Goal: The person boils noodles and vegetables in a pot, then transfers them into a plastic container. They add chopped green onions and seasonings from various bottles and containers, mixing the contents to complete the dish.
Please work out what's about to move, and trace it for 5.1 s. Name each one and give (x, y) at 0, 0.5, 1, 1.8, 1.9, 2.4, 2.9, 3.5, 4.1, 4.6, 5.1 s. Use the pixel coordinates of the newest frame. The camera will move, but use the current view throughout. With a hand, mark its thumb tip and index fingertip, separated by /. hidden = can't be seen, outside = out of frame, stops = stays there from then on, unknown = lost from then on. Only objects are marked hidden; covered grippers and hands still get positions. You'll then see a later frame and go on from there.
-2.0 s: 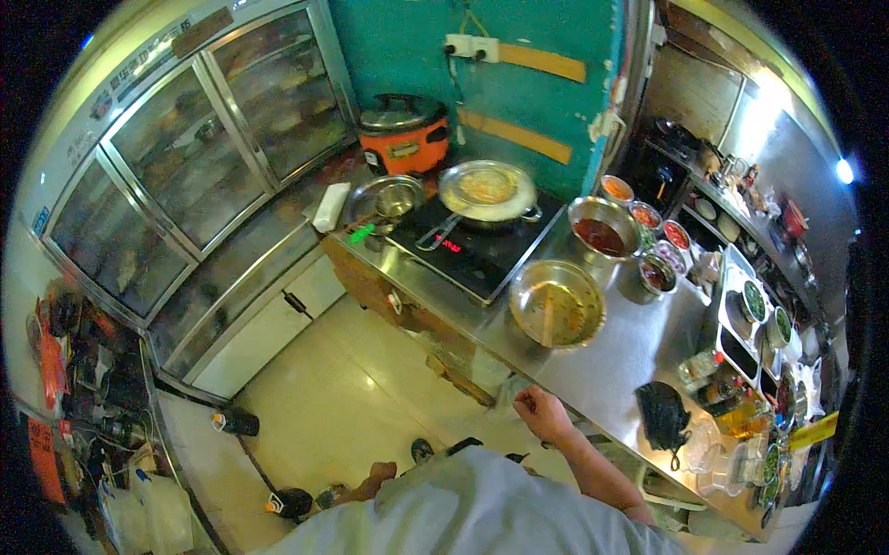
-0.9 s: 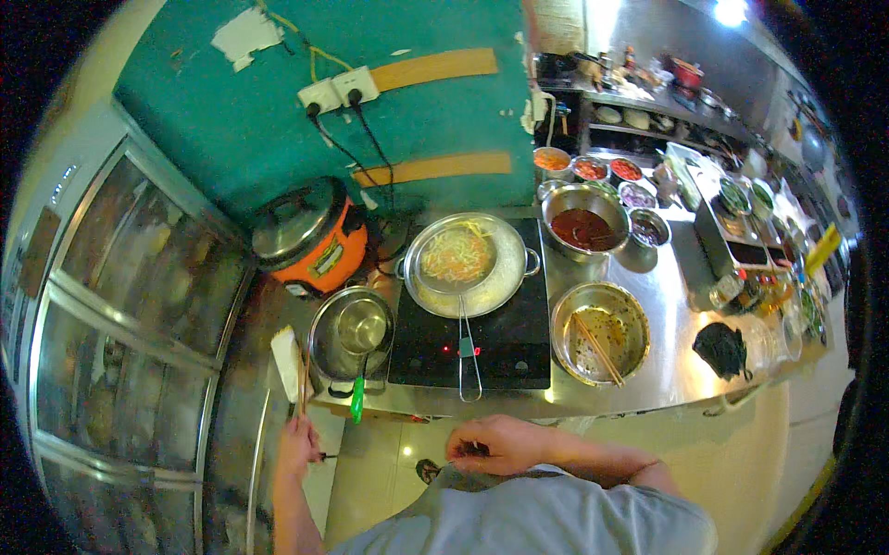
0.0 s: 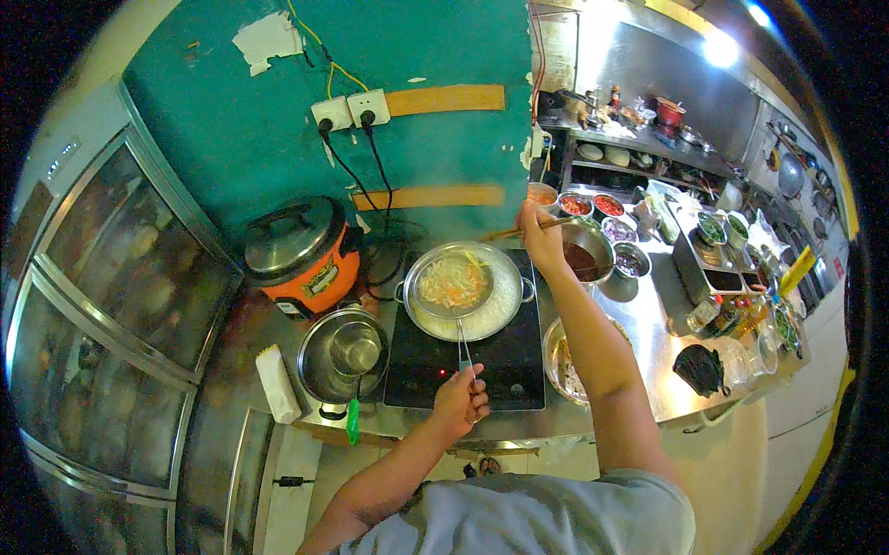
wooden chopsticks: (525, 229) (486, 248) (547, 278) (482, 268) (482, 266) (491, 270) (504, 270) (508, 264) (533, 240) (515, 284) (459, 315)
mesh strainer with handle: (453, 284) (447, 293) (455, 284) (462, 295) (464, 295) (467, 295) (467, 290) (463, 294) (461, 295) (448, 268) (448, 246)
shredded vegetables: (451, 283) (447, 289) (455, 282) (462, 296) (463, 297) (469, 295) (471, 289) (466, 294) (461, 295) (453, 266) (453, 245)
left hand: (471, 367)/(481, 369) (455, 390)/(461, 390) (460, 378)/(467, 380) (459, 388)/(467, 385) (457, 389)/(465, 385) (456, 385)/(465, 383) (451, 383)/(460, 381) (450, 386)/(459, 384) (439, 391)/(447, 388) (423, 372)/(433, 370) (415, 348)/(432, 346)
right hand: (525, 204)/(522, 228) (491, 212)/(494, 230) (559, 246)/(551, 270) (474, 251)/(485, 260) (474, 248)/(484, 256) (473, 251)/(484, 259) (484, 260)/(491, 268) (489, 255)/(497, 266) (538, 214)/(534, 233) (514, 265)/(516, 281) (462, 329)/(468, 322)

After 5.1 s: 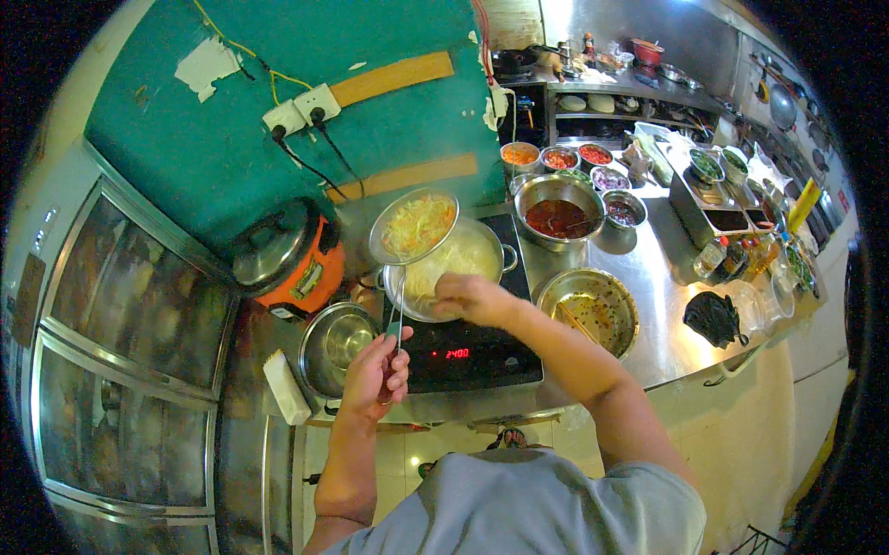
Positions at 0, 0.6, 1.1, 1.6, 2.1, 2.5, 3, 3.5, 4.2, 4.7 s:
wooden chopsticks: (433, 297) (494, 253) (543, 273) (551, 296) (520, 377) (495, 428) (494, 424) (465, 453) (328, 394) hidden
mesh strainer with handle: (414, 228) (415, 237) (443, 258) stops
shredded vegetables: (418, 225) (420, 234) (444, 258) (444, 262) (441, 263) (440, 255) stops
left hand: (390, 338)/(409, 333) (398, 341)/(414, 337) (434, 355)/(445, 352) (439, 359)/(448, 354) (427, 372)/(441, 365) (374, 420)/(395, 412) (379, 461)/(397, 460) (377, 471)/(393, 479) (324, 411)/(329, 417) (386, 364)/(369, 356)
right hand: (441, 310)/(447, 302) (485, 249)/(494, 253) (567, 242)/(552, 262) (593, 271)/(577, 292) (534, 396)/(536, 393) (445, 410)/(454, 366) (443, 404)/(456, 361) (403, 471)/(408, 461) (475, 497)/(476, 475) (576, 542)/(579, 541)

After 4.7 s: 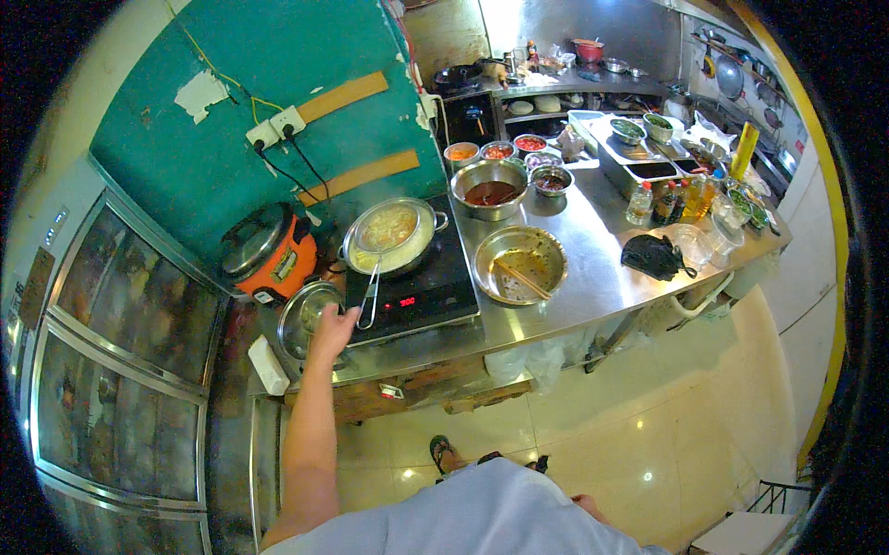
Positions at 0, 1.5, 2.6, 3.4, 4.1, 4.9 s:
clear round plastic container: (689, 246) (692, 251) (639, 243) (612, 132) (615, 263) (598, 268)
handful of chopped greens: hidden hidden (611, 143) (613, 116) (615, 267) (598, 265)
left hand: (348, 316)/(335, 315) (639, 287)/(631, 285) (638, 256)/(619, 257) (614, 133)/(604, 134) (627, 269)/(602, 275) (589, 369)/(580, 367)
right hand: (563, 500)/(568, 501) (704, 267)/(704, 285) (622, 143)/(608, 136) (621, 118)/(612, 110) (648, 222)/(645, 222) (661, 269)/(658, 262)

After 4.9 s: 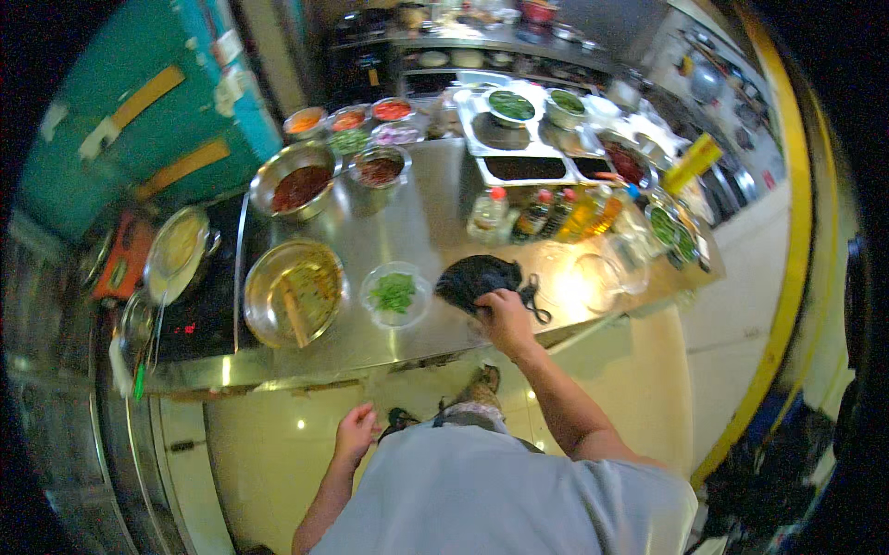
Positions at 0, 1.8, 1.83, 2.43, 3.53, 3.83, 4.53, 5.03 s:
wooden chopsticks: hidden (125, 375) (125, 375) (109, 373) (147, 261) (160, 251) (163, 241) (176, 273)
mesh strainer with handle: (178, 247) (178, 247) (178, 247) (178, 247) (174, 258) (173, 258) (168, 261) (153, 253)
black cloth mask with straps: (479, 282) (508, 275) stops
shredded vegetables: (179, 244) (179, 244) (179, 244) (179, 244) (179, 260) (177, 261) (169, 260) (156, 250)
left hand: (373, 413)/(371, 405) (279, 403)/(289, 409) (244, 406)/(253, 410) (132, 380)/(138, 389) (170, 338)/(178, 333) (169, 341)/(177, 334) (161, 351)/(168, 341) (145, 343)/(152, 332)
right hand: (490, 312)/(489, 301) (413, 310)/(417, 319) (381, 320)/(386, 328) (170, 442)/(172, 434) (154, 233)/(172, 243) (161, 225)/(180, 235) (174, 199)/(180, 224) (192, 253)/(196, 268)

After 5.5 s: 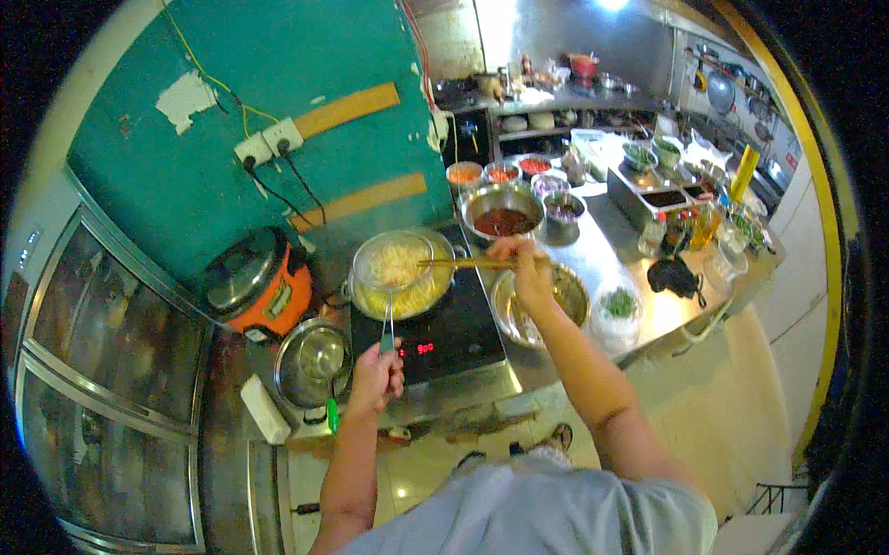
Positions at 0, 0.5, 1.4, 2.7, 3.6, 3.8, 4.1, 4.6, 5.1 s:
wooden chopsticks: (481, 262) (440, 242) (652, 299) (690, 282) (681, 265) (684, 272) (685, 273) (694, 277) (692, 280)
mesh strainer with handle: (393, 262) (403, 275) (434, 242) (619, 291) (623, 284) (617, 283) stops
shredded vegetables: (396, 264) (409, 272) (453, 236) (650, 282) (665, 291) stops
left hand: (393, 360)/(398, 348) (386, 384)/(392, 371) (438, 370)/(439, 359) (637, 386)/(627, 379) (641, 384)/(630, 374) (638, 383)/(626, 372) (639, 382)/(628, 369) (640, 381)/(631, 372) (642, 383)/(634, 376)
right hand: (528, 241)/(507, 266) (448, 239)/(450, 242) (701, 294)/(675, 305) (666, 287)/(665, 288) (656, 262)/(656, 267) (662, 267)/(663, 272) (664, 274)/(663, 276) (678, 274)/(675, 279) (667, 287)/(664, 290)

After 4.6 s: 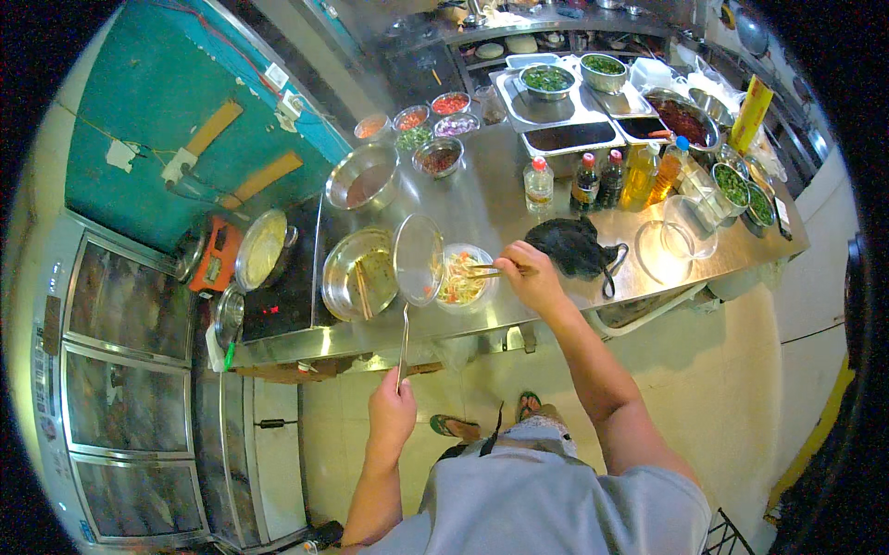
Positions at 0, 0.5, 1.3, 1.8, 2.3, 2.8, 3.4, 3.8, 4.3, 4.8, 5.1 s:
wooden chopsticks: (489, 271) (436, 285) (463, 239) (461, 242) (478, 260) (471, 253) (492, 267) (495, 250) (495, 255) (487, 288) (491, 291)
mesh strainer with handle: (420, 259) (408, 263) (413, 260) (424, 261) (434, 256) (438, 259) (444, 255) (439, 254) (442, 252) (426, 250) (435, 250)
left hand: (405, 381)/(403, 367) (406, 384)/(408, 372) (413, 386)/(417, 376) (415, 386)/(418, 380) (418, 383)/(414, 370) (417, 386)/(413, 374) (419, 383)/(414, 369) stops
right hand: (500, 257)/(506, 261) (461, 276)/(461, 279) (458, 227)/(466, 227) (473, 246)/(481, 240) (484, 257)/(493, 253) (482, 283)/(490, 272) (490, 272)/(500, 263) (496, 261)/(505, 255) (495, 263)/(503, 260) (503, 279)/(499, 290) (506, 281)/(498, 292)

